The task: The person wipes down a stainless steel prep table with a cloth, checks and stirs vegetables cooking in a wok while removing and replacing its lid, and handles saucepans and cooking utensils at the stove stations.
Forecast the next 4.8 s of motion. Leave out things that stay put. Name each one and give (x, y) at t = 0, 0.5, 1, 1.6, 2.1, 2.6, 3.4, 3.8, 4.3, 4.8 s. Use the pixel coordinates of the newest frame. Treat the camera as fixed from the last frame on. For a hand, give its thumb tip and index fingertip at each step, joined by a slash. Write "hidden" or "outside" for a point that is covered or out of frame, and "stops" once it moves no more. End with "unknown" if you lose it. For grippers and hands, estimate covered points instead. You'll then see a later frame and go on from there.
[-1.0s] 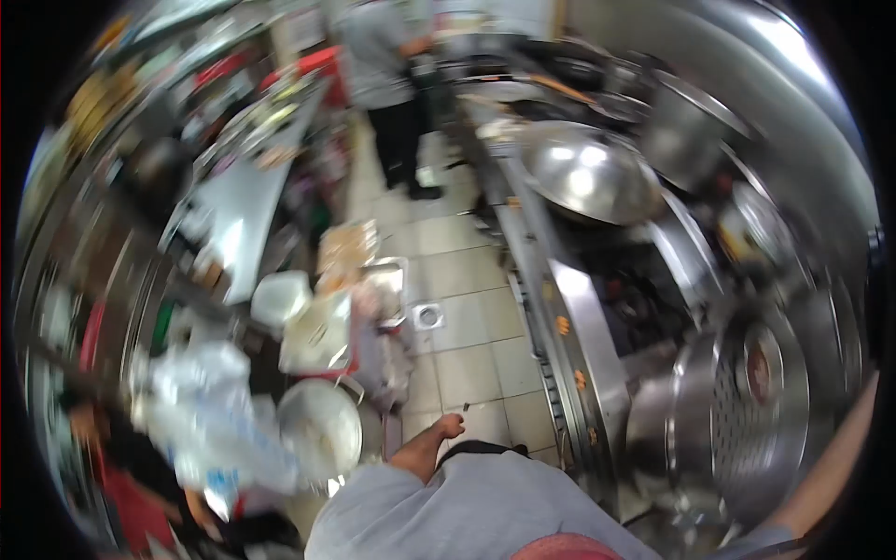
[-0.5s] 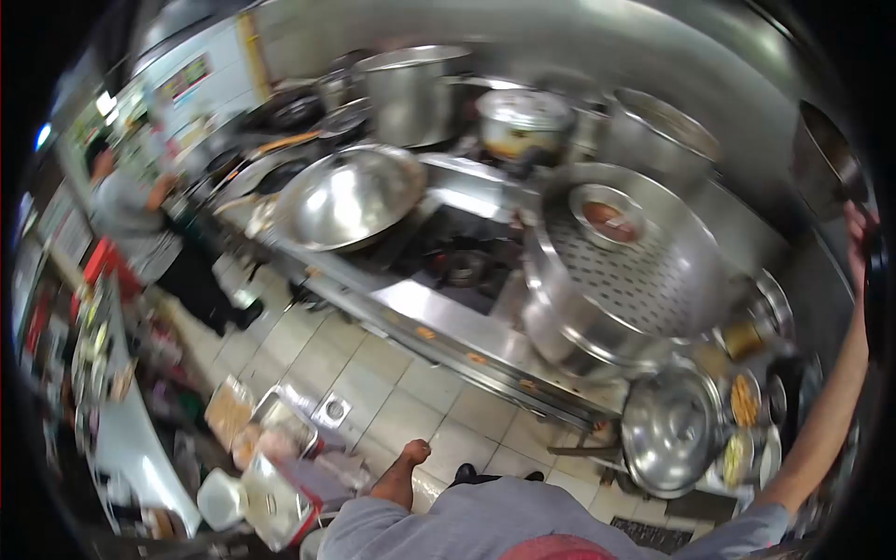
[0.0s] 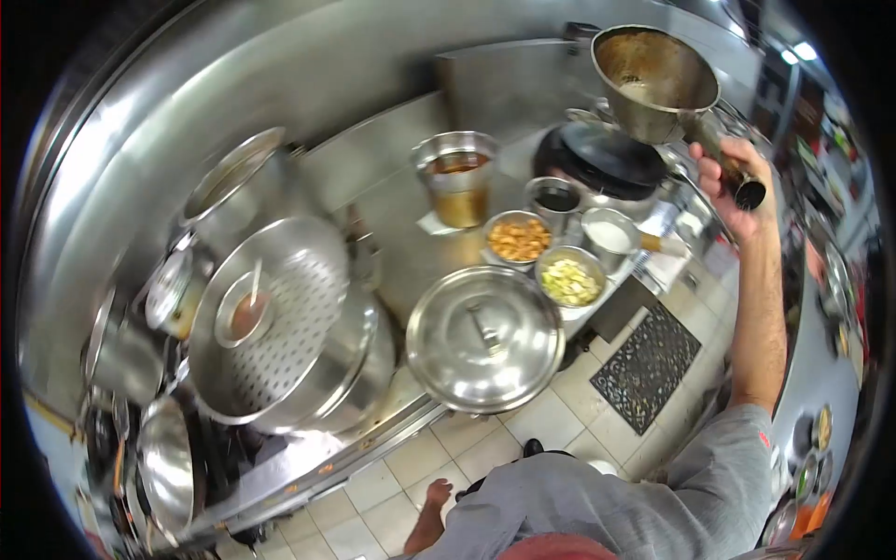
stained metal saucepan with long handle: (655, 84) (750, 276) (745, 309) (769, 240) (775, 196) (717, 132) (635, 105) (626, 110) stops
left hand: (452, 493)/(454, 487) (501, 450)/(497, 444) (548, 423)/(545, 419) (617, 358)/(609, 357) (661, 329)/(657, 334) (691, 326)/(685, 330) (736, 313)/(734, 319) (740, 279)/(739, 285) stops
right hand: (727, 140)/(709, 134) (758, 332)/(754, 320) (747, 349)/(744, 351) (771, 275)/(769, 271) (782, 228)/(780, 225) (731, 158)/(728, 157) (643, 119)/(643, 120) (635, 122)/(633, 125) stops

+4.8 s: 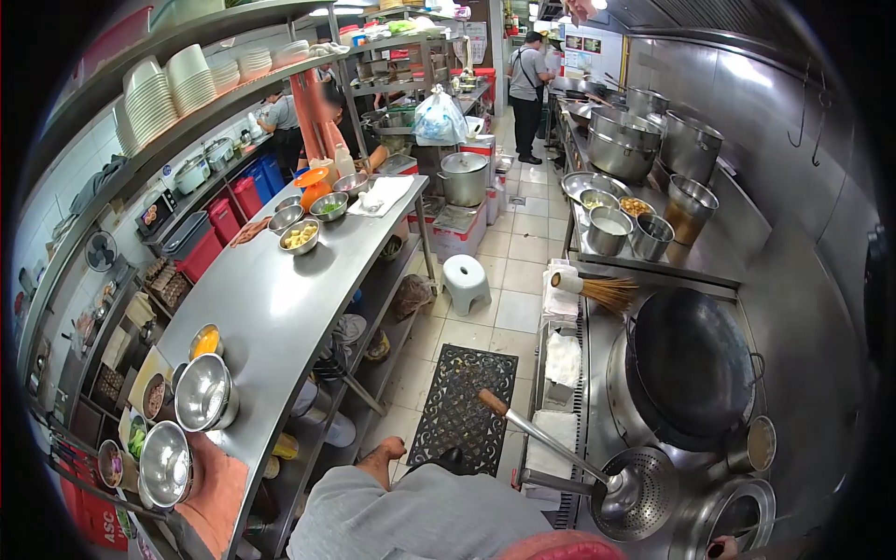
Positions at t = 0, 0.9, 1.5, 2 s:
stained metal saucepan with long handle: (741, 522) (750, 527) (728, 514) (554, 403)
left hand: (404, 452)/(402, 448) (419, 437)/(419, 432) (398, 446)/(401, 441) (348, 444)/(352, 441)
right hand: (725, 538)/(726, 534) (727, 552)/(725, 551) outside (546, 492)/(539, 469)

